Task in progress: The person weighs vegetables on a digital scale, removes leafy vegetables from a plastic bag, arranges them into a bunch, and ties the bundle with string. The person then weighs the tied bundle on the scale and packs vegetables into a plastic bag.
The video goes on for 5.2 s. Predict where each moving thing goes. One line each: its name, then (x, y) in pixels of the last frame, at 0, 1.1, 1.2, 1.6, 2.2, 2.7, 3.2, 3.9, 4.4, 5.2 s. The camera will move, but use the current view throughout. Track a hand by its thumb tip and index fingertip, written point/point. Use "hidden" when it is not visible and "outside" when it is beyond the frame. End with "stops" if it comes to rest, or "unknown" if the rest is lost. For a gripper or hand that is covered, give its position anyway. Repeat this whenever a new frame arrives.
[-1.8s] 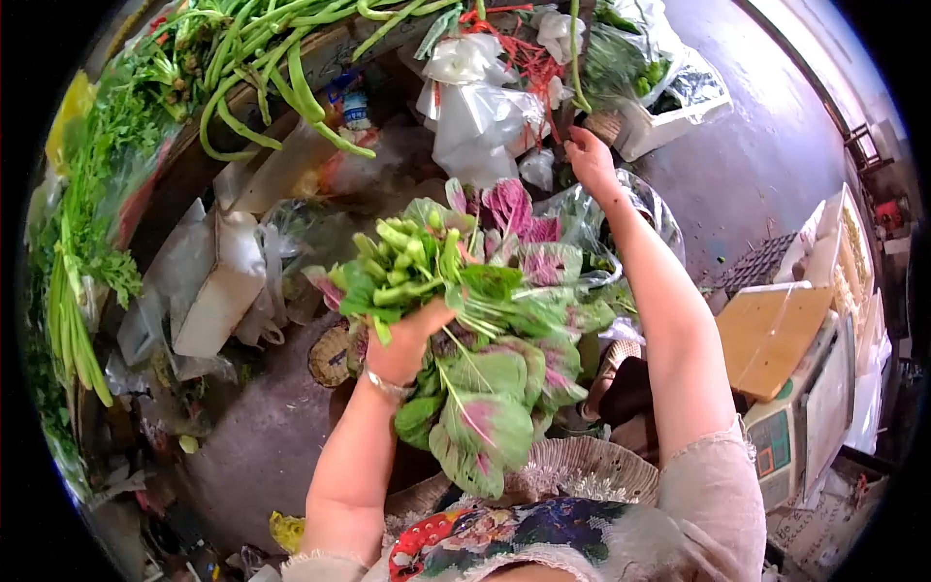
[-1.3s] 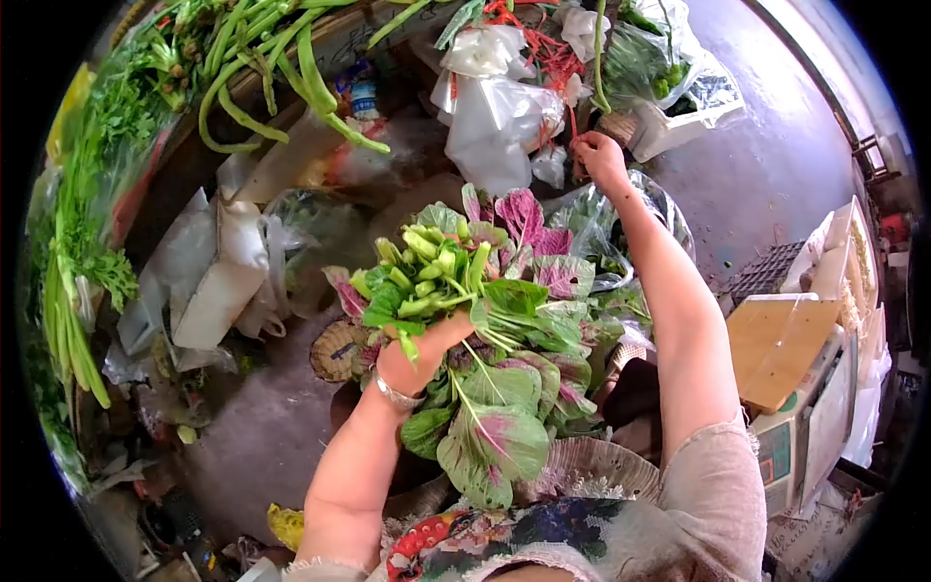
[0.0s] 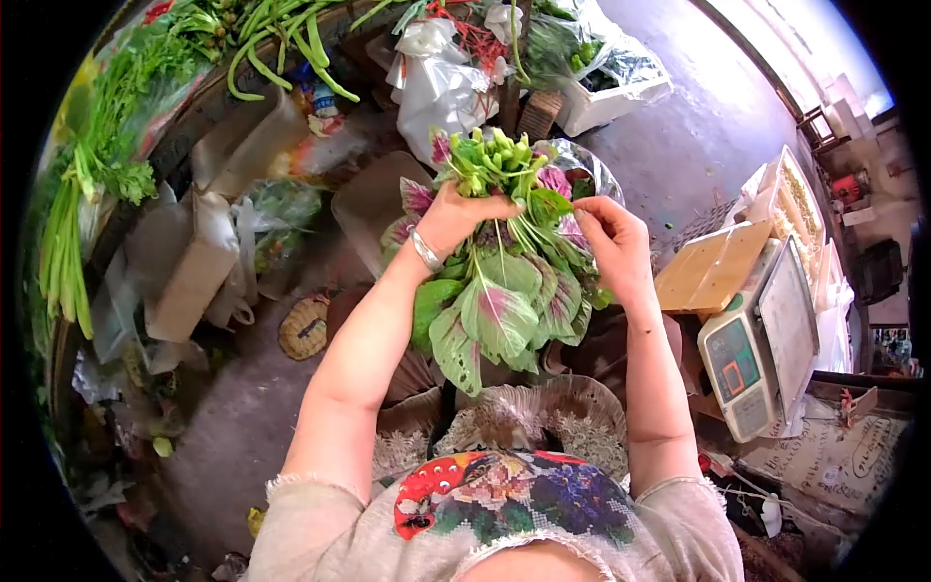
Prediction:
bunch of green and purple amaranth: (495, 255) (502, 276) (494, 270) (575, 267) (593, 305) (598, 322) (608, 330) (606, 341) (609, 332) (620, 333)
red tying string: (567, 212) (564, 291) (561, 304) (591, 330) (630, 366) (658, 392) (668, 379) (682, 362) (667, 369) hidden
left hand: (516, 216)/(518, 190) (543, 250)/(543, 220) (565, 257)/(571, 221) (656, 322)/(671, 302) (650, 399)/(695, 342) (643, 398)/(690, 341) (656, 376)/(688, 341) (650, 388)/(665, 377) (654, 393)/(664, 380) (646, 396)/(652, 390)
right hand: (581, 216)/(575, 207) (580, 323)/(579, 311) (573, 343)/(573, 330) (616, 407)/(626, 401) (664, 411)/(675, 406) (668, 400)/(678, 395) (671, 380)/(679, 371) (669, 377)/(674, 371) (669, 374)/(665, 369) (671, 362)/(672, 347)

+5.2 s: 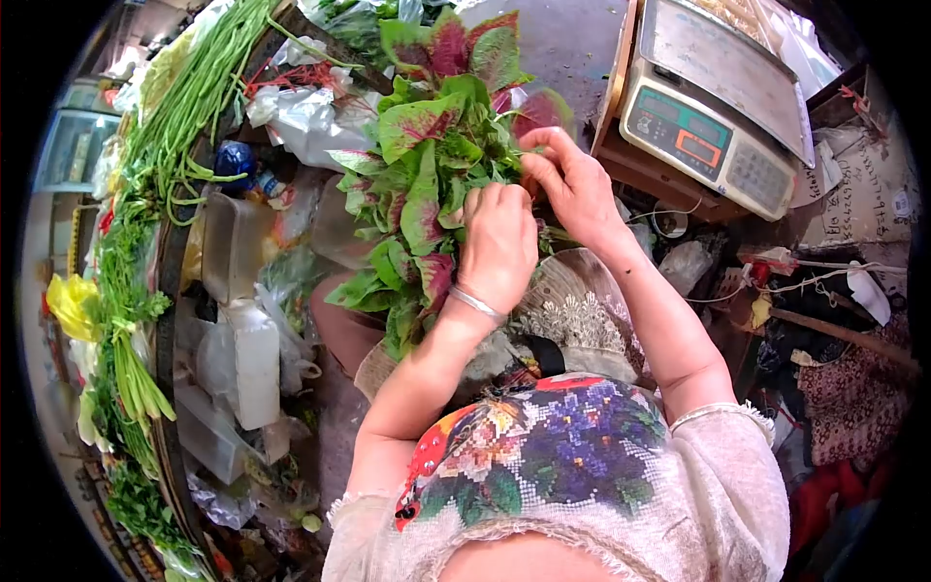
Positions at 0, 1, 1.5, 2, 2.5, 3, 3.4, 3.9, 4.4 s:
bunch of green and purple amaranth: (436, 175) (447, 169) (451, 169) (445, 172) (451, 183) (447, 185) (433, 186) (438, 181) (459, 149)
red tying string: hidden (523, 190) (540, 203) (540, 198) (540, 193) (540, 184) (534, 189) (526, 195) (521, 205)
left hand: (526, 210)/(524, 199) (520, 198)/(518, 200) (536, 246)/(539, 243) (537, 245)/(548, 228) (537, 252)/(545, 249) (560, 254)/(552, 251) (534, 215)/(533, 235) (527, 226)/(519, 239) (478, 172)/(489, 187)
right hand: (526, 163)/(532, 152) (541, 202)/(545, 197) (553, 173)/(560, 176) (529, 201)/(532, 190) (535, 129)/(535, 148) (543, 138)/(535, 155) (508, 138)/(516, 161) (504, 129)/(508, 143) (527, 176)/(544, 186)

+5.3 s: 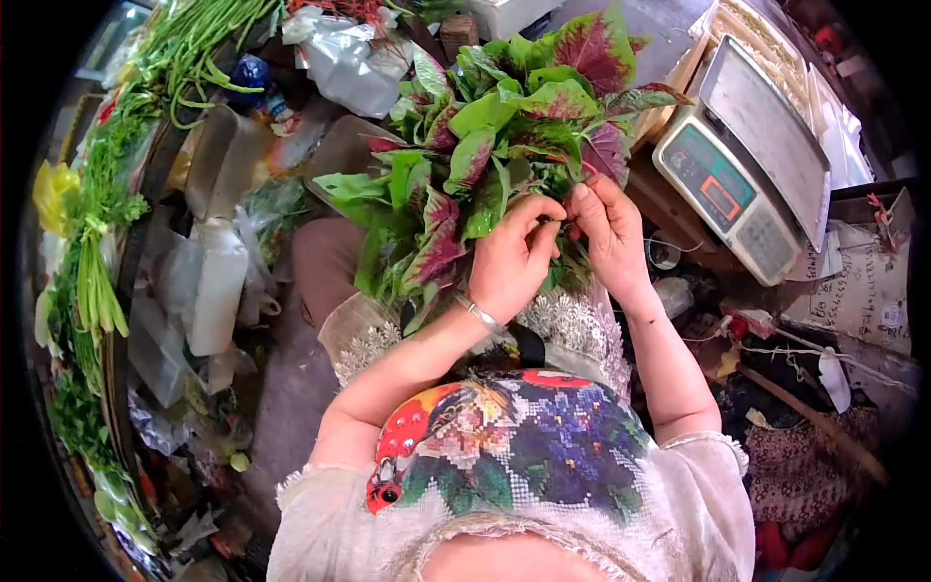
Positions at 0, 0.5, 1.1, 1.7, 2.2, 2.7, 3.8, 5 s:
bunch of green and purple amaranth: (487, 160) (501, 160) (498, 151) (498, 145) (488, 142) (490, 156) (465, 174) (783, 103)
red tying string: (560, 218) (569, 208) (574, 225) (579, 236) hidden hidden (544, 226) (791, 157)
left hand: (554, 225)/(557, 218) (560, 223)/(559, 215) (562, 220)/(562, 219) (562, 233)/(561, 230) (569, 239)/(590, 223) (562, 235)/(577, 209) (524, 282)/(550, 253) (415, 249)/(421, 238)
right hand: (579, 189)/(567, 200) (605, 195)/(592, 212) (587, 214)/(581, 200) (593, 223)/(592, 204) (581, 214)/(567, 197) (581, 216)/(581, 203) (548, 273)/(550, 185) (789, 154)/(819, 150)

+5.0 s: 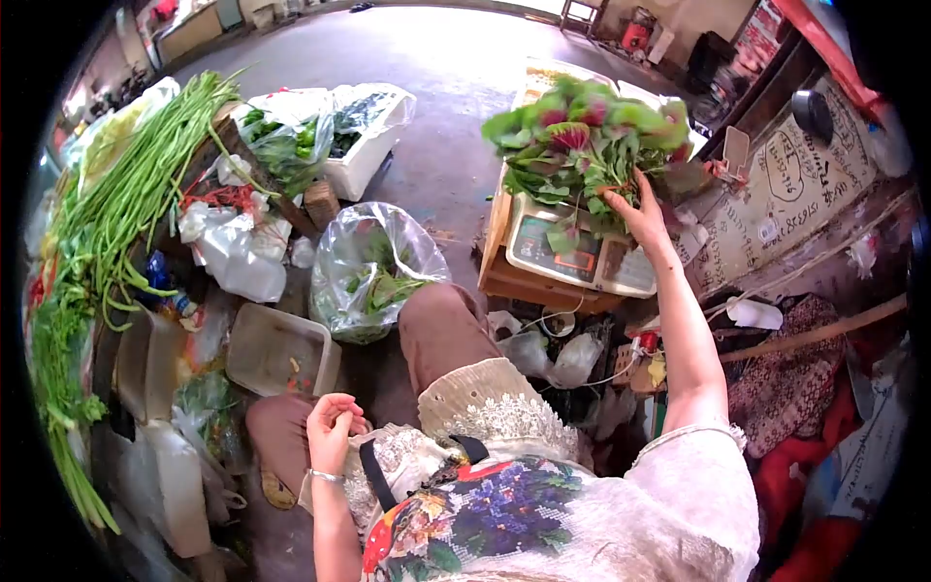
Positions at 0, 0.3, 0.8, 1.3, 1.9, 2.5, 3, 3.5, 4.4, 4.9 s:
bunch of green and purple amaranth: (594, 148) (595, 148) (593, 153) (595, 154) (599, 148) (599, 152) (599, 152) (599, 152) (593, 144) (375, 165)
red tying string: (617, 188) (617, 188) (616, 190) (618, 190) (618, 181) (615, 183) (615, 183) (615, 183) (620, 179) (448, 180)
left hand: (351, 410)/(352, 400) (353, 411)/(355, 401) (354, 411)/(357, 402) (356, 411)/(359, 402) (357, 414)/(361, 405) (360, 414)/(364, 408) (362, 415)/(364, 408) (362, 417)/(365, 409) (362, 417)/(366, 409) (381, 375)/(385, 361)
right hand: (609, 191)/(637, 166) (643, 182)/(664, 169) (639, 204)/(654, 183) (585, 216)/(575, 211) (552, 191)/(538, 178) (620, 242)/(624, 226) (627, 246)/(628, 245) (646, 216)/(652, 210) (600, 184)/(639, 169) (433, 210)/(462, 144)

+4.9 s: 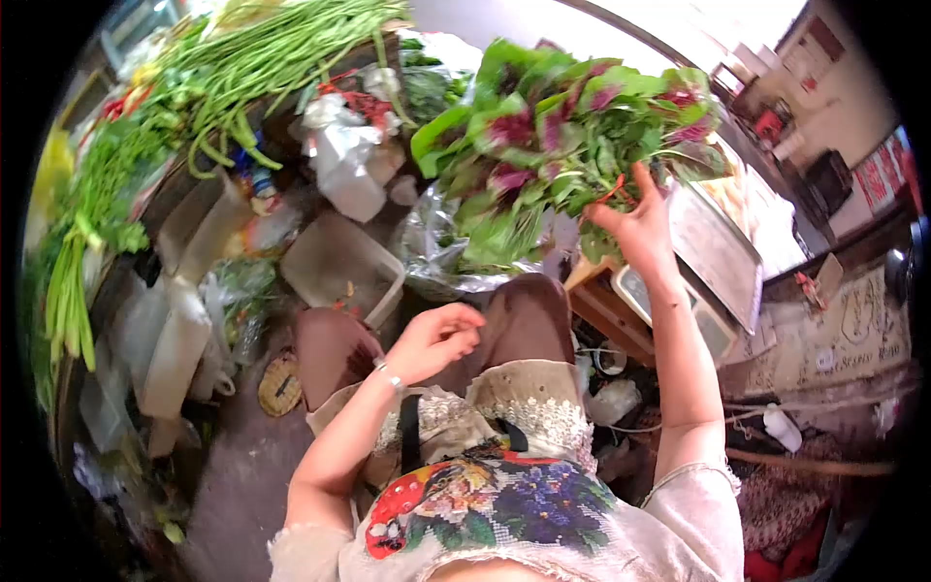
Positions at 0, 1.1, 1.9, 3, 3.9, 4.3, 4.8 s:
bunch of green and purple amaranth: (567, 145) (390, 196) (499, 201) (289, 113) (78, 189) (103, 209) (103, 209)
red tying string: (614, 191) (456, 296) (477, 317) hidden hidden hidden hidden
left hand: (473, 336)/(480, 325) (398, 271)/(386, 251) (438, 304)/(417, 268) (228, 243)/(187, 194) (74, 239)/(56, 227) (304, 198)/(279, 150) (402, 205)/(386, 184)
right hand: (596, 211)/(636, 166) (461, 270)/(463, 243) (464, 297)/(454, 266) (434, 332)/(424, 318) (448, 330)/(440, 317) (449, 326)/(441, 314) (471, 239)/(474, 240)

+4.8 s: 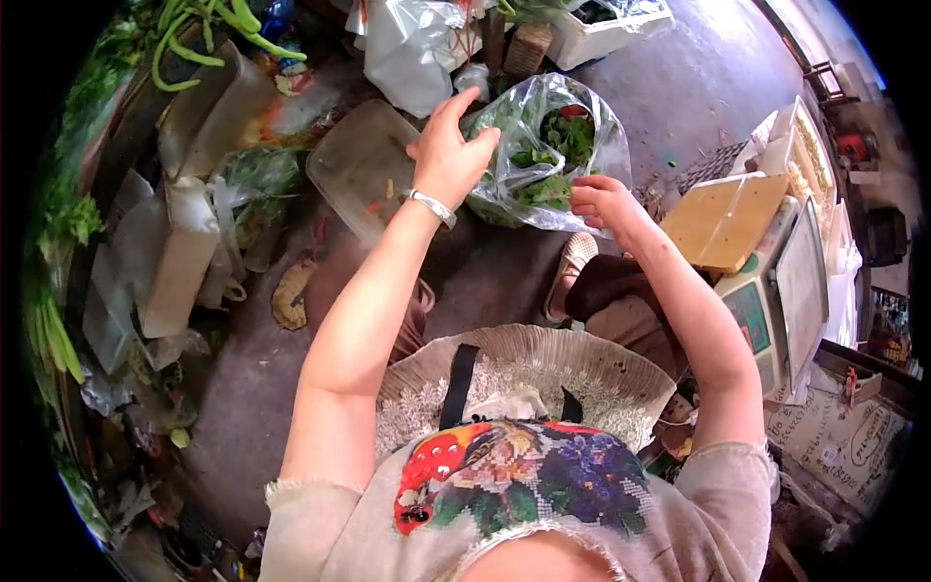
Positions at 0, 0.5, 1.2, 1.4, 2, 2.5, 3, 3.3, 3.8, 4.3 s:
clear plastic bag with loose leaves: (550, 153) (550, 153) (550, 153) (548, 153) (551, 157) (534, 155) (567, 137) (569, 181) (572, 214) (570, 184)
left hand: (493, 133)/(470, 93) (491, 141)/(479, 110) (493, 150)/(487, 121) (495, 152)/(487, 121) (473, 140)/(480, 137) (449, 114)/(455, 110) (580, 187)/(585, 133) (591, 208)/(605, 165) (566, 198)/(571, 186) (576, 190)/(589, 184)
right hand: (571, 191)/(570, 187) (547, 147)/(543, 149) (554, 158)/(559, 158) (546, 134)/(548, 132) (571, 137)/(579, 139) (592, 138)/(590, 141) (679, 71)/(676, 68) (638, 103)/(634, 93) (578, 135)/(580, 132) (637, 91)/(633, 86)

